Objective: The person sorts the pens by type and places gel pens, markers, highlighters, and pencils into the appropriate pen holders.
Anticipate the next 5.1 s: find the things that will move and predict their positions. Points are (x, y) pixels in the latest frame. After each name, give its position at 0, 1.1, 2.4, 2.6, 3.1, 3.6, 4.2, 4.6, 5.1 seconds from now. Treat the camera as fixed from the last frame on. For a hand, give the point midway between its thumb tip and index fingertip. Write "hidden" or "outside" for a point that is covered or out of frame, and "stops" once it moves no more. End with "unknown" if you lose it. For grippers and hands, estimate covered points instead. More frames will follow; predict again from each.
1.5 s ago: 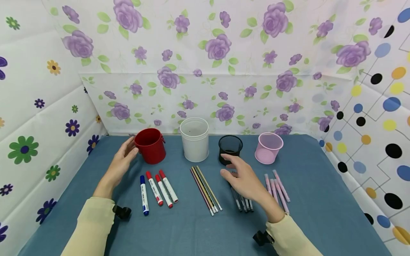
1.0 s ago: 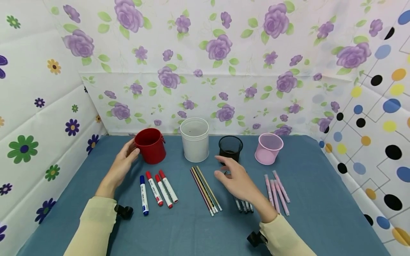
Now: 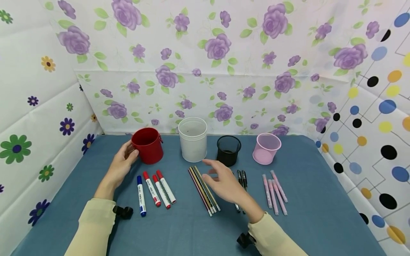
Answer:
blue-capped white marker: (141, 196) (141, 196) (141, 196) (141, 195) (141, 195) (144, 191) (149, 178) (156, 166) (161, 150)
right hand: (199, 166) (159, 182) (141, 193) (140, 194) (140, 195) (141, 188) (149, 176) (155, 166) (160, 151)

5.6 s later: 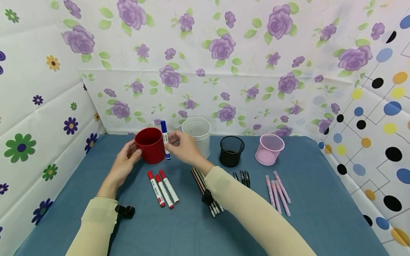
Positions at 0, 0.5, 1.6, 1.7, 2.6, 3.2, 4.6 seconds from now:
blue-capped white marker: (166, 140) (163, 130) (159, 122) (158, 121) (152, 126) (150, 126) (147, 139)
right hand: (165, 142) (162, 132) (158, 124) (158, 123) (151, 127) (150, 127) (157, 134)

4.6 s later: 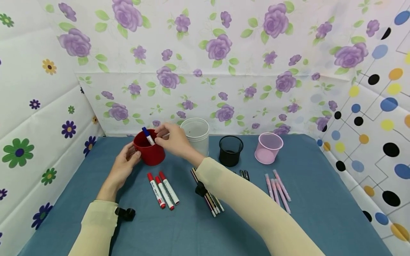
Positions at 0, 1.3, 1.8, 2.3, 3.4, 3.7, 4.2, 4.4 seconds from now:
red-capped white marker: (156, 191) (156, 191) (156, 191) (156, 191) (153, 189) (153, 191) (156, 185) (157, 182)
right hand: (155, 135) (158, 168) (154, 178) (152, 184) (153, 189) (152, 193) (154, 182) (156, 180)

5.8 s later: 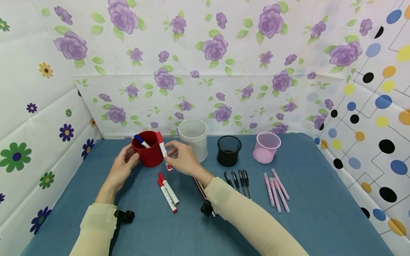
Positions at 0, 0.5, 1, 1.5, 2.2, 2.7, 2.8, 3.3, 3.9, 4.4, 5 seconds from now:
red-capped white marker: (164, 151) (164, 142) (162, 136) (158, 130) (154, 125) (151, 125) (150, 125) (148, 126) (148, 128) (150, 140) (153, 141)
right hand: (164, 151) (163, 143) (161, 137) (157, 131) (154, 127) (150, 126) (150, 127) (148, 128) (148, 130) (150, 130) (156, 128)

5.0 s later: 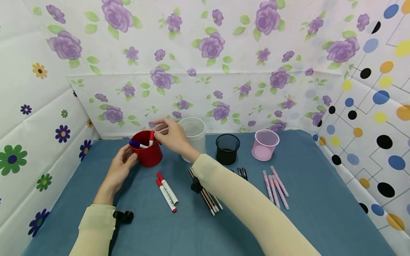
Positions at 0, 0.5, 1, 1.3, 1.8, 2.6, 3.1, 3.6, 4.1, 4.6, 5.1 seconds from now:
red-capped white marker: (166, 196) (166, 196) (166, 196) (166, 196) (166, 196) (166, 196) (166, 196) (164, 195) (161, 201) (161, 198) (160, 189)
right hand: (153, 128) (155, 136) (160, 150) (160, 159) (161, 174) (160, 188) (159, 191) (161, 192) (159, 196) (158, 194) (159, 185)

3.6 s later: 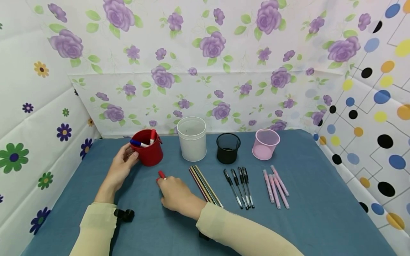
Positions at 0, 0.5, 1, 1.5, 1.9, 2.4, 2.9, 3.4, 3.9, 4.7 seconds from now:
red-capped white marker: (165, 194) (162, 200) (161, 196) (161, 187) (160, 177) (162, 164) (167, 150) (167, 139) (163, 131) (157, 122)
right hand: (162, 191) (160, 195) (159, 193) (160, 184) (159, 175) (161, 162) (166, 149) (166, 139) (162, 131) (156, 122)

